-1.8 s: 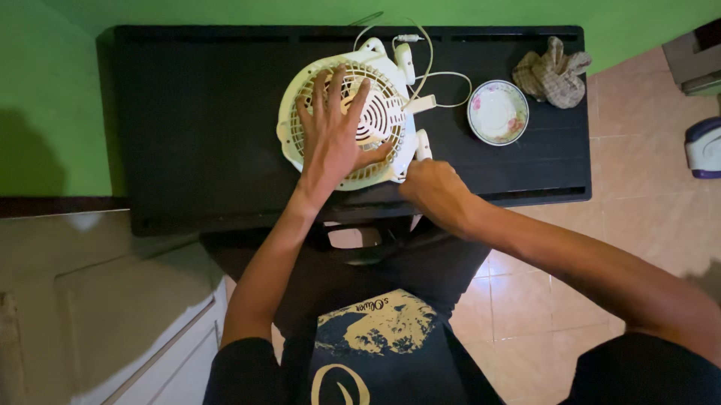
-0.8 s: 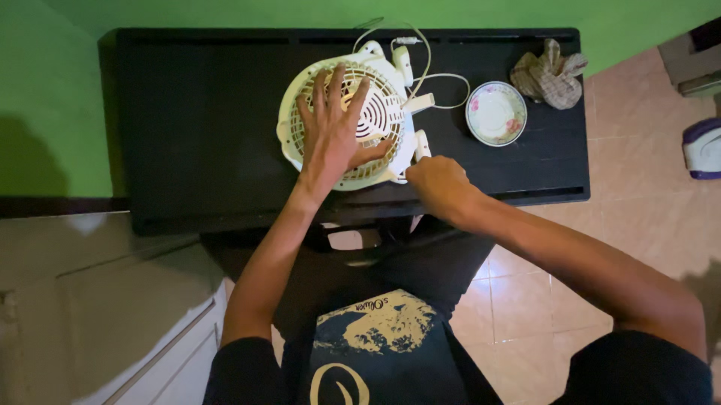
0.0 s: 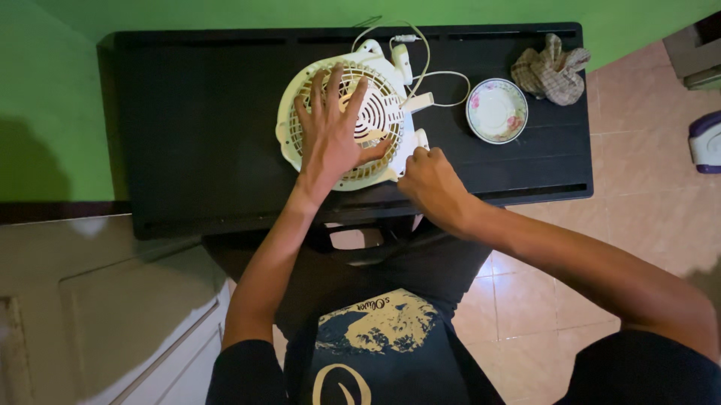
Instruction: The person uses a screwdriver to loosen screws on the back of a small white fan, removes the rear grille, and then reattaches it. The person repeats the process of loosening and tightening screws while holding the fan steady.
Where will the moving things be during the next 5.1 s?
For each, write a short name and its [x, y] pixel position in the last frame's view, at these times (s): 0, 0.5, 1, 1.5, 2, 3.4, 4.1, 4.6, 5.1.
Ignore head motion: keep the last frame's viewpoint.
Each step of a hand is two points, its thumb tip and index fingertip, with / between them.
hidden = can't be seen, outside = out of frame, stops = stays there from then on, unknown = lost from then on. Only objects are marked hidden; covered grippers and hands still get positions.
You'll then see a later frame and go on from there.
right hand: [416, 187]/[419, 187] [413, 180]/[410, 176] [422, 184]/[414, 178] [430, 193]/[422, 186] [430, 180]/[431, 177] [420, 181]/[421, 178] [422, 178]/[424, 178] [432, 175]/[432, 172] [432, 174]/[432, 172]

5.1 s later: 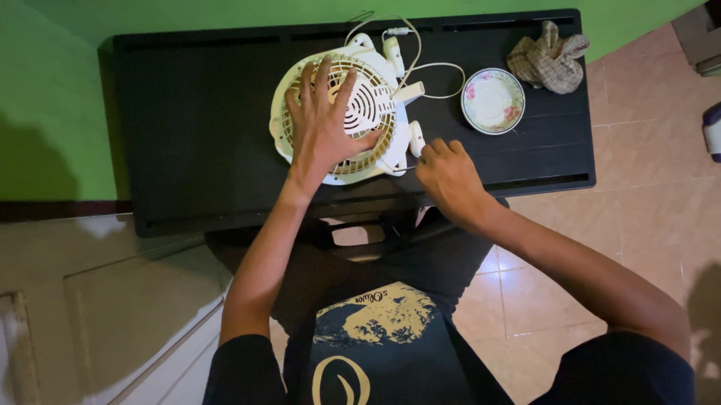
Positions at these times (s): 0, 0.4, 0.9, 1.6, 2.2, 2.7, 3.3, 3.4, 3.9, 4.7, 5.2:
screwdriver with orange-brown handle: [425, 165] [444, 156] [445, 142] [446, 140] [446, 140] [446, 140] [446, 140] [446, 140] [451, 139] [450, 164] [436, 159]
left hand: [382, 140]/[352, 70] [378, 140]/[352, 73] [379, 140]/[352, 72] [379, 139]/[352, 72] [378, 139]/[350, 72] [378, 138]/[350, 70] [373, 146]/[357, 74] [373, 145]/[358, 73] [348, 84]/[340, 74] [387, 132]/[375, 79] [379, 142]/[377, 104]
right hand: [428, 173]/[428, 170] [452, 162]/[443, 154] [450, 152]/[452, 139] [394, 176]/[398, 169] [400, 174]/[397, 164] [395, 176]/[398, 166] [499, 107]/[501, 106] [500, 115]/[500, 115] [457, 151]/[459, 143] [462, 169]/[458, 159] [441, 165]/[439, 159]

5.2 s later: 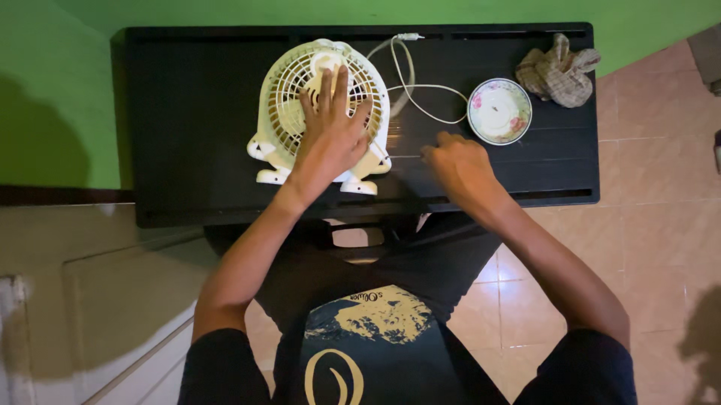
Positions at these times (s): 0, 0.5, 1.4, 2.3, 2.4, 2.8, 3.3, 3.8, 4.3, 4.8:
screwdriver with orange-brown handle: [426, 156] [415, 161] [407, 162] [407, 163] [405, 163] [392, 165] hidden hidden hidden hidden
left hand: [369, 137]/[368, 99] [373, 108]/[371, 82] stops
right hand: [429, 162]/[428, 157] [428, 169]/[424, 165] [420, 170]/[417, 168] [418, 172]/[416, 169] [419, 174]/[414, 170] [407, 178]/[397, 174] [405, 168]/[405, 164] [399, 180]/[398, 175] stops

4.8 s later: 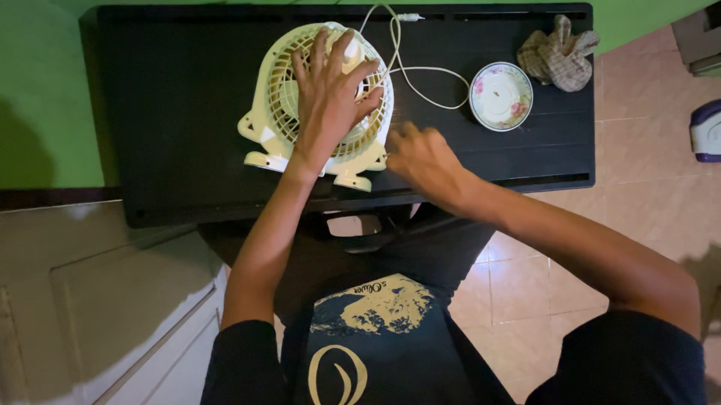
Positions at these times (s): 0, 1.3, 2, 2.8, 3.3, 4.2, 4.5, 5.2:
screwdriver with orange-brown handle: hidden [403, 152] [401, 152] [404, 151] [409, 154] [409, 156] [405, 153] [421, 139]
right hand: [403, 167]/[402, 165] [411, 155]/[415, 152] [409, 162]/[412, 162] [421, 165]/[419, 158] [414, 156]/[420, 151] [419, 165]/[419, 159] [410, 169]/[412, 165] [430, 151]/[428, 134]

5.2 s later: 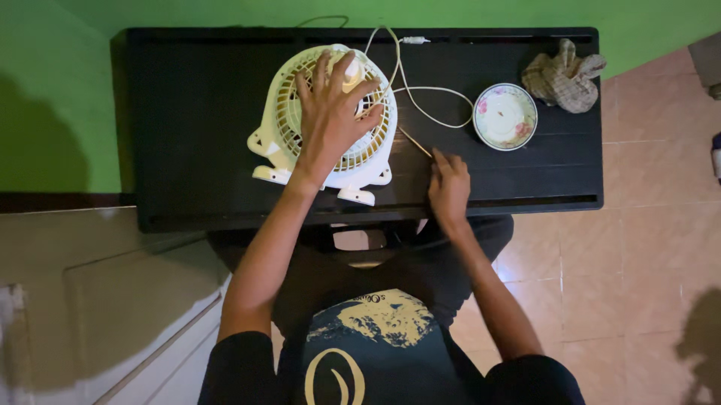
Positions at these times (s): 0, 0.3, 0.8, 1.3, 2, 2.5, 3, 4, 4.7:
small white fan: [329, 119] [330, 118] [329, 119] [328, 118] [328, 117] [325, 116] [339, 123] [344, 140] [340, 138]
screwdriver with orange-brown handle: [428, 153] [421, 152] [421, 158] [421, 158] [421, 158] [421, 158] [421, 158] [452, 146] [426, 143]
small dark screw: hidden hidden hidden hidden hidden [488, 123] [522, 112] hidden hidden
left hand: [381, 112]/[374, 87] [381, 109]/[372, 86] [379, 108]/[371, 86] [379, 108]/[371, 84] [378, 107]/[370, 83] [378, 109]/[371, 84] [342, 79]/[350, 58] [379, 139]/[382, 114] [385, 137]/[384, 115]
right hand: [434, 166]/[433, 149] [419, 166]/[420, 150] [389, 170]/[393, 168] [387, 169]/[393, 166] [388, 168]/[390, 164] [478, 124]/[479, 123] [465, 147]/[469, 140] [458, 154]/[458, 146] [434, 149]/[435, 148]

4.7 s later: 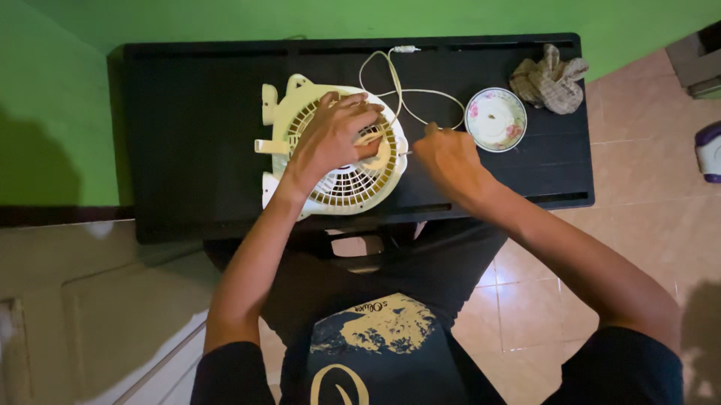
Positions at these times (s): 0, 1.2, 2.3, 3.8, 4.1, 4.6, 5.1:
left hand: [381, 146]/[379, 124] [384, 143]/[380, 110] stops
right hand: [429, 156]/[430, 155] [415, 153]/[416, 155] [417, 147]/[419, 142] [411, 147]/[413, 149] [411, 146]/[412, 144] [411, 145]/[412, 143] [416, 150]/[419, 148]

